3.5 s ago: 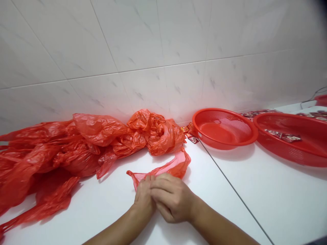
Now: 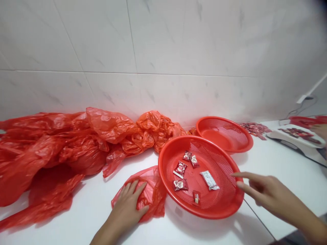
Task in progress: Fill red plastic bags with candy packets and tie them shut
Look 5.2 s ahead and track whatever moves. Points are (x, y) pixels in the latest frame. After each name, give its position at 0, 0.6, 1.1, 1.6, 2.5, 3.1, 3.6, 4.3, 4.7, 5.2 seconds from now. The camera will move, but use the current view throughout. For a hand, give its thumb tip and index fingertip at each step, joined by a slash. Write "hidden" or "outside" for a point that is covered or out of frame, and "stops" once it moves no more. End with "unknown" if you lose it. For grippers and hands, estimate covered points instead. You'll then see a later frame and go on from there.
red plastic bag: (148, 193) (150, 198) (153, 200) (151, 201) (152, 201) (148, 201) (140, 220) (138, 207) (136, 206) (129, 195)
handful of candy packets: (192, 177) (183, 178) (184, 181) (190, 160) (189, 195) (193, 162) (137, 200) (138, 199) (137, 201) (126, 195)
left hand: (144, 205)/(145, 183) (149, 211)/(148, 184) (149, 215)/(150, 186) (149, 215)/(149, 185) (150, 214)/(150, 185) (142, 219)/(148, 187) (132, 229)/(139, 208) (133, 219)/(139, 177) (129, 218)/(136, 178) (122, 210)/(126, 174)
right hand: (230, 185)/(224, 177) (205, 197)/(198, 194) (182, 199)/(170, 182) (183, 161)/(182, 154) (198, 203)/(193, 205) (192, 170)/(189, 170) (133, 202)/(132, 194) (136, 211)/(131, 187) (146, 198)/(135, 185) (143, 199)/(135, 192)

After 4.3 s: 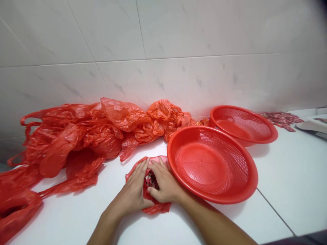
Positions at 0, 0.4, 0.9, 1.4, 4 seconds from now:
red plastic bag: (151, 187) (148, 186) (142, 177) (136, 176) (154, 172)
handful of candy packets: (150, 181) (149, 183) (140, 177) (140, 177) hidden
left hand: (146, 197)/(150, 162) (143, 195)/(148, 163) (137, 189)/(138, 159) (119, 163)/(110, 160) (159, 162)/(153, 159)
right hand: (149, 191)/(143, 171) (157, 180)/(147, 169) (155, 182)/(147, 174) (157, 170)/(154, 171) (159, 172)/(155, 167)

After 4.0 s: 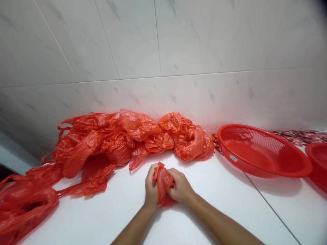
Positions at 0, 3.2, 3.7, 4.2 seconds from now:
left hand: (169, 174)/(163, 170) (116, 176)/(108, 162) (155, 179)/(152, 168) (178, 180)/(178, 172)

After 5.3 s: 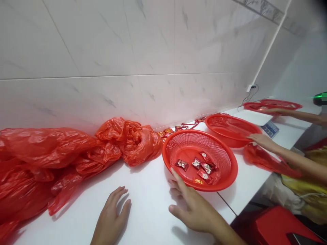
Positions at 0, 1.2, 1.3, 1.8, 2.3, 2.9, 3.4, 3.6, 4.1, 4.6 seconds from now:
red plastic bag: (46, 148) (36, 151) (34, 152) (100, 205) (110, 206) (117, 197) (97, 209) (88, 219) (104, 206) (110, 222)
left hand: (127, 200)/(127, 192) (55, 166)/(48, 155) (34, 154)/(33, 152) (91, 209)/(96, 219) outside (105, 219)/(114, 213) (69, 216)/(63, 209) (68, 233)/(63, 231) (96, 226)/(103, 221) (109, 238)/(110, 244)
right hand: (171, 209)/(173, 170) (121, 198)/(120, 197) (121, 197)/(120, 196) (121, 208)/(122, 200) (129, 183)/(130, 182) (136, 179)/(133, 178) (131, 180)/(136, 187) (129, 186)/(131, 195) (135, 177)/(139, 187) outside

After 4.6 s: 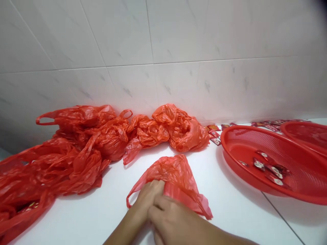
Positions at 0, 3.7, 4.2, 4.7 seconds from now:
red plastic bag: (174, 182) (188, 190) (189, 194) (187, 191)
handful of candy packets: (269, 169) (257, 163) (255, 154) (252, 146)
left hand: (162, 193)/(163, 198) (168, 204)/(172, 172) stops
right hand: (160, 232)/(151, 232) (263, 174)/(260, 168) unknown

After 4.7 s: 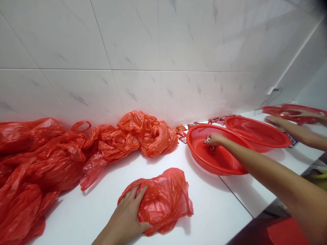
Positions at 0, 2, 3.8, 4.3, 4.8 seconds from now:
red plastic bag: (161, 201) (158, 205) (156, 192) (161, 197) (163, 198)
red plastic basket: (220, 149) (220, 149) hidden hidden (253, 134)
handful of candy packets: (209, 143) (150, 196) (160, 187) stops
left hand: (142, 225)/(145, 186) (144, 221)/(147, 182) (141, 210)/(145, 176) (142, 219)/(145, 182) (146, 220)/(147, 182)
right hand: (205, 149)/(207, 148) (158, 195)/(153, 192) unknown

